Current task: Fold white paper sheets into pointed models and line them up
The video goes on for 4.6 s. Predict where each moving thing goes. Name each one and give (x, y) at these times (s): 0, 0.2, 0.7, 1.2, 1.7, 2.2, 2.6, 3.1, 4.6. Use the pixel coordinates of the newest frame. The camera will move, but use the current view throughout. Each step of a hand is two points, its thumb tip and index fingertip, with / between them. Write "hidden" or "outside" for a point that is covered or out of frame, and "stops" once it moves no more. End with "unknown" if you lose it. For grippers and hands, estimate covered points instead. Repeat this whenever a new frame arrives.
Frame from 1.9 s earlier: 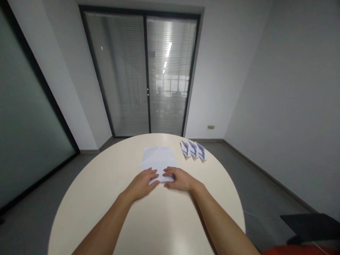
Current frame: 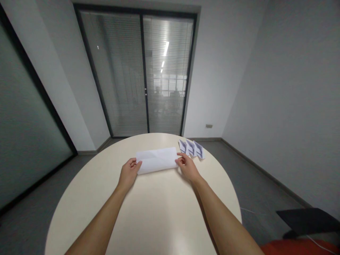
white paper sheet: (157, 160) (158, 160) (158, 159) (158, 161) (158, 163) (158, 164) (158, 165) (158, 167) (159, 173)
left hand: (143, 161)/(140, 161) (143, 162)/(139, 160) (143, 163)/(139, 161) (142, 165)/(138, 163) (139, 166)/(138, 164) (139, 168)/(139, 166) (139, 169)/(139, 168) (144, 169)/(144, 167) (153, 173)/(155, 173)
right hand: (176, 160)/(176, 155) (177, 159)/(177, 154) (177, 162)/(176, 158) (177, 162)/(176, 158) (178, 163)/(177, 158) (178, 165)/(176, 159) (178, 165)/(177, 159) (173, 169)/(171, 160) (168, 173)/(165, 171)

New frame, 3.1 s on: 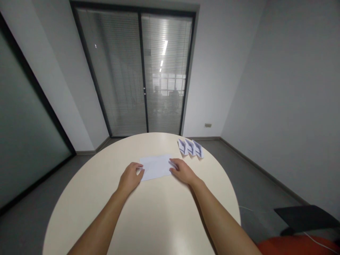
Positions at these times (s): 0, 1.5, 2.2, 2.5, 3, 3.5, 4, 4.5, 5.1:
white paper sheet: (157, 167) (158, 173) (162, 174) (160, 173) (161, 173) (160, 173) (158, 173) (158, 174) (158, 171)
left hand: (143, 169)/(143, 167) (152, 173)/(154, 173) (152, 180)/(156, 171) (155, 181)/(156, 169) (156, 176)/(158, 167) (156, 175)/(156, 166) (151, 171)/(150, 163) (147, 172)/(151, 167) (151, 175)/(151, 166)
right hand: (171, 169)/(170, 160) (167, 172)/(164, 170) (170, 169)/(172, 161) (162, 172)/(160, 165) (166, 171)/(168, 162) (162, 174)/(163, 164) (164, 173)/(163, 164) (166, 172)/(167, 163) (163, 177)/(163, 166)

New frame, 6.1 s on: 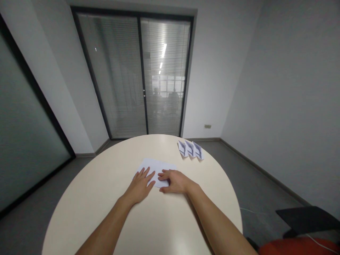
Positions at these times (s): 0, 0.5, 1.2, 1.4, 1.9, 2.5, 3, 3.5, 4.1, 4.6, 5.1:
right hand: (162, 193)/(157, 179) (163, 191)/(161, 185) (168, 183)/(166, 183) (168, 178)/(170, 181) (167, 171)/(165, 173) (167, 171)/(164, 168) (168, 174)/(163, 169) (160, 180)/(156, 176) (168, 172)/(165, 170) (165, 177)/(161, 171) (166, 176)/(166, 166)

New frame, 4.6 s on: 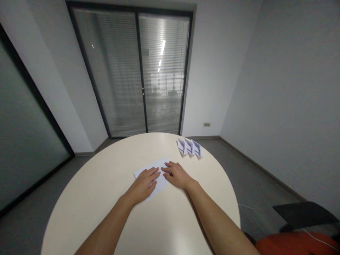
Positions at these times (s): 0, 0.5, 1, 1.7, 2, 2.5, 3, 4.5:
left hand: (155, 182)/(161, 174) (157, 183)/(161, 175) (154, 180)/(157, 171) (157, 184)/(158, 173) (158, 185)/(159, 173) (156, 180)/(157, 171) (162, 195)/(163, 177) (150, 174)/(150, 168)
right hand: (164, 175)/(161, 168) (166, 174)/(166, 164) (162, 180)/(161, 168) (164, 174)/(162, 166) (166, 171)/(164, 165) (161, 181)/(158, 172) (167, 171)/(164, 167) (163, 177)/(161, 172)

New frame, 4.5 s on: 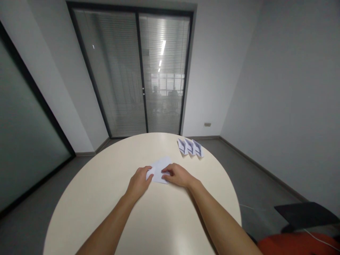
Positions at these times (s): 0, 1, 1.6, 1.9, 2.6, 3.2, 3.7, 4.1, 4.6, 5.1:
left hand: (151, 174)/(151, 168) (159, 179)/(158, 172) (150, 175)/(146, 167) (157, 179)/(153, 168) (153, 178)/(151, 168) (155, 178)/(156, 171) (156, 181)/(159, 172) (156, 181)/(163, 177) (161, 186)/(164, 177) (163, 193)/(165, 178)
right hand: (164, 177)/(162, 172) (162, 181)/(161, 170) (163, 180)/(162, 170) (163, 178)/(161, 169) (164, 179)/(165, 169) (163, 179)/(168, 180) (167, 172)/(165, 166) (167, 172)/(166, 166) (168, 172)/(163, 167) (171, 171)/(162, 165)

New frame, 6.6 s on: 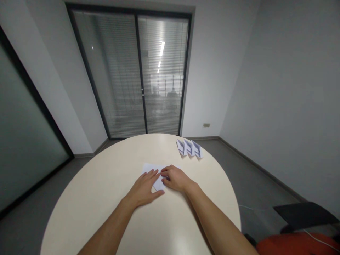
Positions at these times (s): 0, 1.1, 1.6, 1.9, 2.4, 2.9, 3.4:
left hand: (163, 193)/(161, 174) (150, 178)/(154, 178) (150, 179)/(153, 178) (157, 187)/(160, 177) (158, 189)/(159, 178) (161, 186)/(162, 176) (164, 187)/(162, 174)
right hand: (163, 179)/(160, 178) (164, 174)/(162, 175) (164, 177)/(161, 175) (162, 178)/(158, 175) (163, 182)/(159, 180) (162, 179)/(159, 175) (165, 180)/(165, 170)

